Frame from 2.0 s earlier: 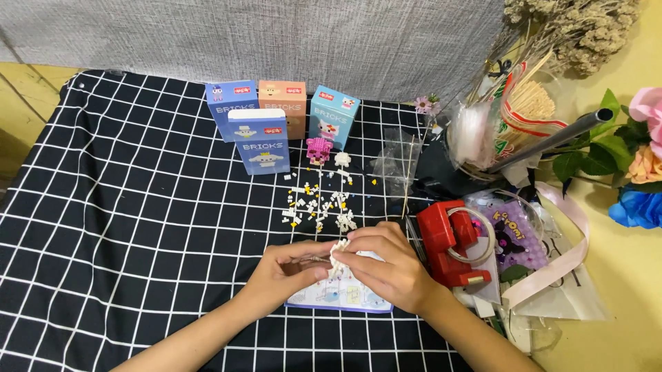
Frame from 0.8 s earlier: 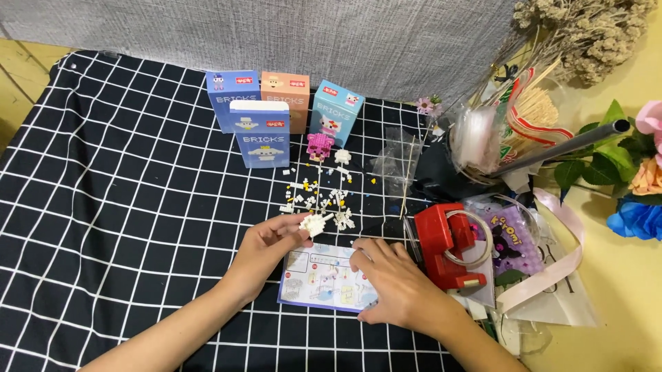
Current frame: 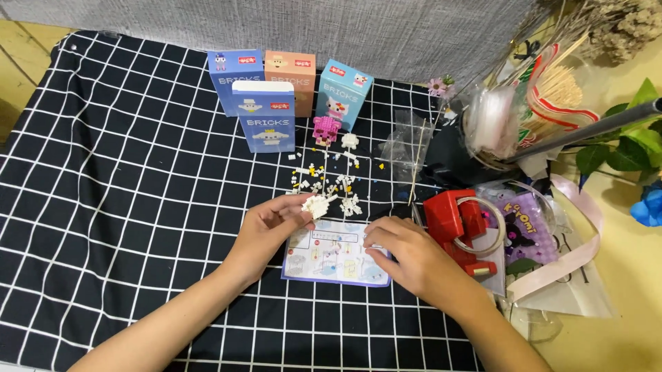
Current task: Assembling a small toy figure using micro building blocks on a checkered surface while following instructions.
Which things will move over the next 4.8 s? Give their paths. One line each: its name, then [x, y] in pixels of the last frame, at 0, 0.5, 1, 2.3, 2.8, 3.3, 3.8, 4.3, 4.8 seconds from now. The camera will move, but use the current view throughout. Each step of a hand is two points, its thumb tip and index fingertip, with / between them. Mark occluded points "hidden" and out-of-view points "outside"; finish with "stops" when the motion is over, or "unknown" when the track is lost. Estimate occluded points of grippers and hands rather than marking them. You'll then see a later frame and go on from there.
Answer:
right hand: [372, 254]/[368, 250] [338, 256]/[329, 254] [354, 250]/[346, 248] [357, 244]/[354, 247] [359, 261]/[359, 263] [360, 264]/[361, 267] [358, 264]/[360, 264] [356, 259]/[360, 263] [368, 244]/[366, 247]

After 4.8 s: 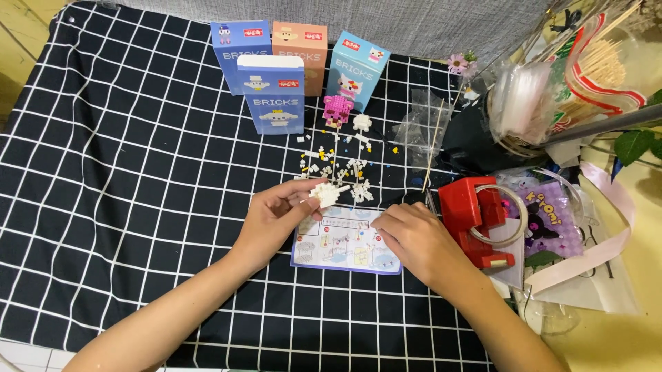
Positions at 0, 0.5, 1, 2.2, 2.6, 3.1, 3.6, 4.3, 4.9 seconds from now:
right hand: [380, 232]/[378, 235] [380, 232]/[375, 233] [375, 241]/[373, 244] [371, 245]/[370, 248] [365, 252]/[368, 254] [367, 253]/[368, 254] [367, 252]/[368, 253] [367, 251]/[370, 252] [369, 230]/[366, 232]

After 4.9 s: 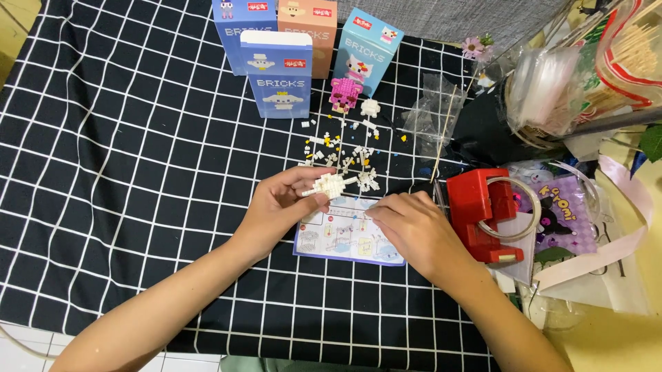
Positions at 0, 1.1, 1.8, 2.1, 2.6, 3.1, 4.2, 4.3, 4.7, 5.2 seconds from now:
right hand: [376, 222]/[372, 224] [386, 222]/[381, 225] [382, 225]/[381, 228] stops

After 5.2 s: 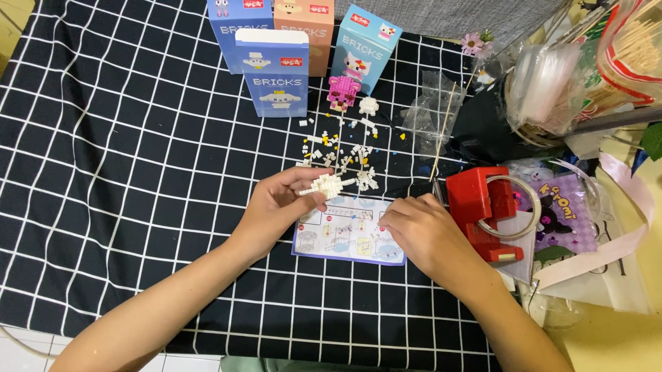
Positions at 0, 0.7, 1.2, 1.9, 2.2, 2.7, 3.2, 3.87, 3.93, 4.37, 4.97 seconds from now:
partly built white micro-brick figure: [328, 186] [333, 193] [334, 196] [335, 197] [338, 205] [346, 215] stops
left hand: [324, 197]/[331, 170] [330, 206]/[338, 178] [331, 209]/[339, 182] [332, 208]/[339, 182] [333, 216]/[342, 191] [341, 230]/[350, 203] [344, 232]/[354, 204] stops
right hand: [384, 226]/[382, 229] [382, 222]/[374, 224] [380, 222]/[372, 226] [380, 222]/[369, 224] [377, 225]/[367, 227] [369, 223]/[359, 227] stops

